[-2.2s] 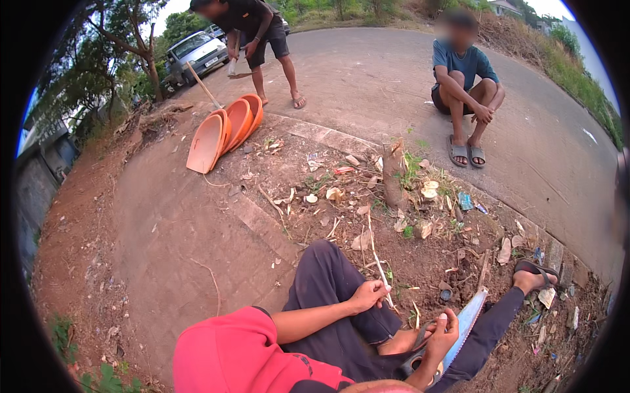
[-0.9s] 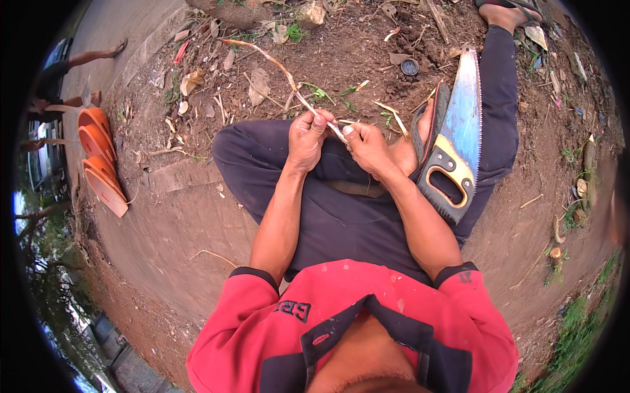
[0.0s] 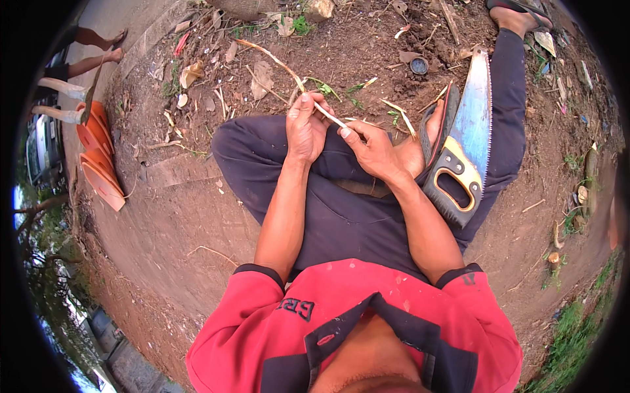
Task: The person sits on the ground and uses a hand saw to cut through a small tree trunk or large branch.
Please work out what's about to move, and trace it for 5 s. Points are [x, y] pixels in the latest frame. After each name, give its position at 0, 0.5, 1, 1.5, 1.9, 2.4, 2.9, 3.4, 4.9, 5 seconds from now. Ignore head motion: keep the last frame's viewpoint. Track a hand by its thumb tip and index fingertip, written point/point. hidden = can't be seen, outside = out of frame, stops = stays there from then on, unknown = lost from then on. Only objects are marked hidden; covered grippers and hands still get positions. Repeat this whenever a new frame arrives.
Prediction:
thin pale twig: [298, 83] [325, 86] [327, 79] [316, 72] [316, 68] [335, 73] [327, 73] [322, 66] [304, 56] [302, 54]
left hand: [301, 95]/[318, 99] [322, 96]/[332, 109] [326, 96]/[336, 108] [334, 97]/[347, 105] [339, 95]/[349, 106] [362, 113]/[360, 105] [346, 113]/[344, 98] [332, 112]/[328, 102] [320, 104]/[317, 91] [321, 102]/[318, 90]
right hand: [344, 133]/[344, 129] [344, 143]/[344, 139] [346, 141]/[346, 138] [349, 122]/[352, 115] [357, 109]/[355, 122] [367, 110]/[363, 127] [358, 113]/[359, 119] [345, 109]/[351, 120] [332, 102]/[334, 108] [334, 99]/[334, 105]

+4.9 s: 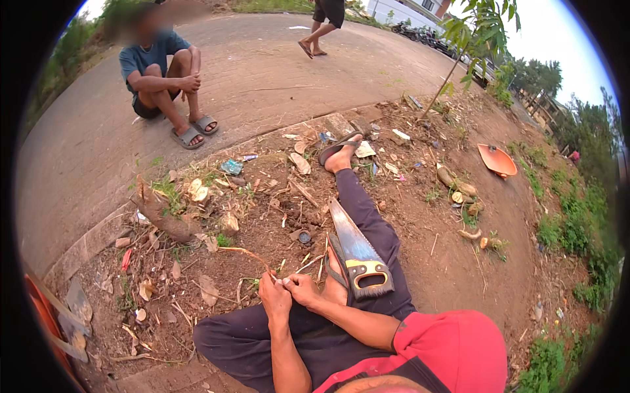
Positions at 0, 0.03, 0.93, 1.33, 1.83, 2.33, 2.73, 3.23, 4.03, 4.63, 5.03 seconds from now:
thin pale twig: [258, 258] [256, 257] [279, 273] [254, 285] [251, 293] [257, 300] [260, 307] [253, 275] [262, 264] [243, 290] [239, 289]
left hand: [281, 283]/[276, 276] [281, 281]/[276, 275] [271, 270]/[278, 284] [245, 275]/[257, 285] [236, 287]/[253, 291] [242, 291]/[254, 300] [227, 297]/[239, 305] [233, 295]/[248, 284] [257, 294]/[254, 288] [246, 293]/[249, 285] [245, 291]/[249, 290]
right hand: [285, 281]/[285, 286] [285, 278]/[285, 283] [298, 316]/[296, 313] [296, 296]/[298, 298] [292, 294]/[294, 295] [306, 260]/[302, 266] [312, 266]/[312, 250] [294, 303]/[294, 300] [302, 278]/[306, 277] [292, 293]/[295, 302] [280, 303]/[284, 301]

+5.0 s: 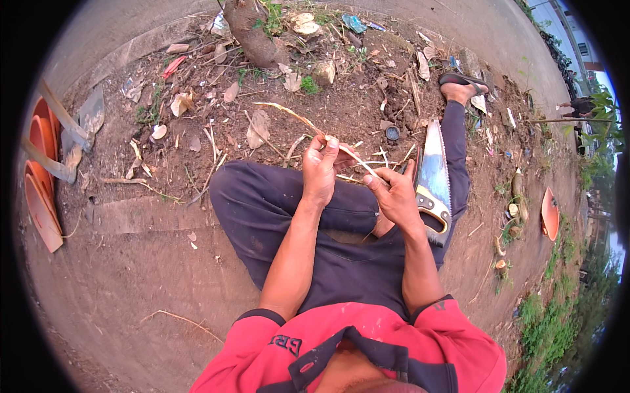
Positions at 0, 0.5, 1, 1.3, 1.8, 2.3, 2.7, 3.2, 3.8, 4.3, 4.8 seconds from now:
hand saw with blue blade and yellow-black handle: [434, 185] [434, 185] [434, 185] [434, 185] [434, 185] [434, 185] [434, 185] [440, 176] [399, 132] [338, 107] [314, 67]
thin pale twig: [322, 135] [316, 140] [296, 142] [312, 128] [283, 120] [311, 115] [272, 138] [273, 141] [161, 174] stops
left hand: [333, 140]/[336, 141] [351, 155]/[354, 152] [307, 144]/[312, 136] [343, 136]/[349, 130] [328, 123]/[350, 132] [381, 135]/[392, 155] [298, 135]/[312, 124] [303, 143]/[306, 126] [165, 184]/[141, 182] [169, 181]/[150, 174] [173, 173]/[153, 167]
right hand: [367, 179]/[368, 178] [383, 152]/[373, 165] [374, 169]/[369, 176] [390, 153]/[384, 162] [376, 165]/[373, 183] [406, 133]/[394, 143] [447, 191]/[456, 168] [441, 232]/[453, 214] [479, 198]/[479, 175] [388, 129]/[386, 125] [354, 76]/[363, 70]

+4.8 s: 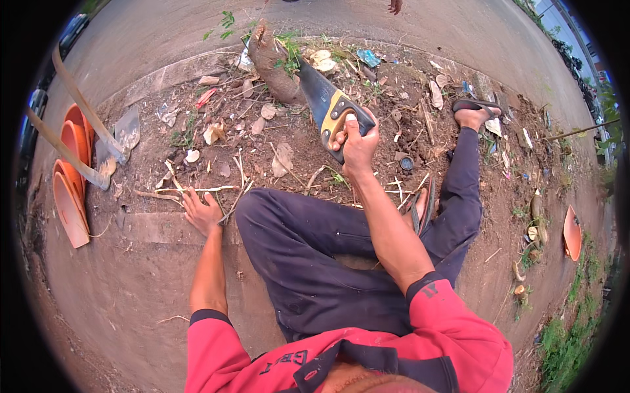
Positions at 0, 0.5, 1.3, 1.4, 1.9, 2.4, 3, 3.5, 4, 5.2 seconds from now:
hand saw with blue blade and yellow-black handle: [329, 105] [334, 125] [323, 115] [322, 114] [330, 112] [328, 123] [319, 107] [310, 108] [322, 137] [318, 92]
left hand: [206, 193]/[188, 186] [210, 191]/[195, 184] [249, 138]/[226, 130] [248, 140]/[224, 131] [258, 136]/[234, 127] [258, 132]/[237, 123] [254, 138]/[234, 130] [253, 139]/[233, 133] [254, 136]/[234, 130] [243, 131]/[226, 125]
right hand: [353, 116]/[362, 110] [370, 133]/[378, 124] [338, 117]/[335, 119] [335, 114]/[332, 110] [342, 111]/[343, 110] [329, 120]/[330, 122] [314, 113]/[316, 116] [310, 116]/[314, 120] [330, 144]/[334, 149] [322, 88]/[324, 83]

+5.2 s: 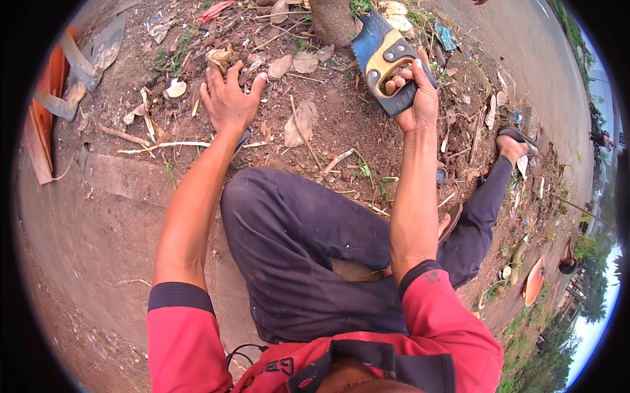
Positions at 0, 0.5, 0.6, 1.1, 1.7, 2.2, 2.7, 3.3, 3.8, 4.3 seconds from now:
hand saw with blue blade and yellow-black handle: [382, 54] [386, 64] [393, 127] [366, 67] [414, 63] [431, 66] [434, 67] [434, 69] [433, 66] [437, 60]
left hand: [264, 77]/[239, 61] [271, 85]/[246, 70] [270, 86]/[244, 69] [272, 71]/[252, 56] [294, 69]/[269, 55] [298, 68]/[271, 54] [299, 67]/[273, 53] stops
right hand: [417, 63]/[418, 55] [394, 94]/[392, 105] [411, 157]/[412, 165] [378, 93]/[379, 98] [419, 84]/[422, 83] [432, 84]/[434, 84] [434, 87]/[436, 85] [434, 87]/[436, 86] [432, 85]/[434, 84] [437, 78]/[438, 78]

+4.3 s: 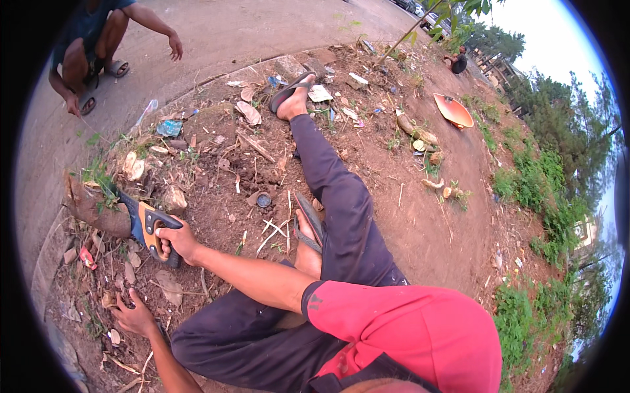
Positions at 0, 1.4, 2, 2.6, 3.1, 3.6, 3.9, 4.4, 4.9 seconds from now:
hand saw with blue blade and yellow-black handle: [146, 223] [135, 242] [136, 242] [134, 243] [133, 245] [132, 247] [128, 236] [130, 243] [149, 261]
left hand: [129, 291]/[116, 296] [125, 309]/[112, 312] unknown
right hand: [157, 231]/[159, 227] [150, 249]/[152, 251] [151, 247]/[153, 251] [147, 247]/[150, 253] [148, 248]/[150, 254] [146, 243]/[152, 255] [139, 223]/[141, 231] [143, 234]/[148, 247] [177, 262]/[182, 267]

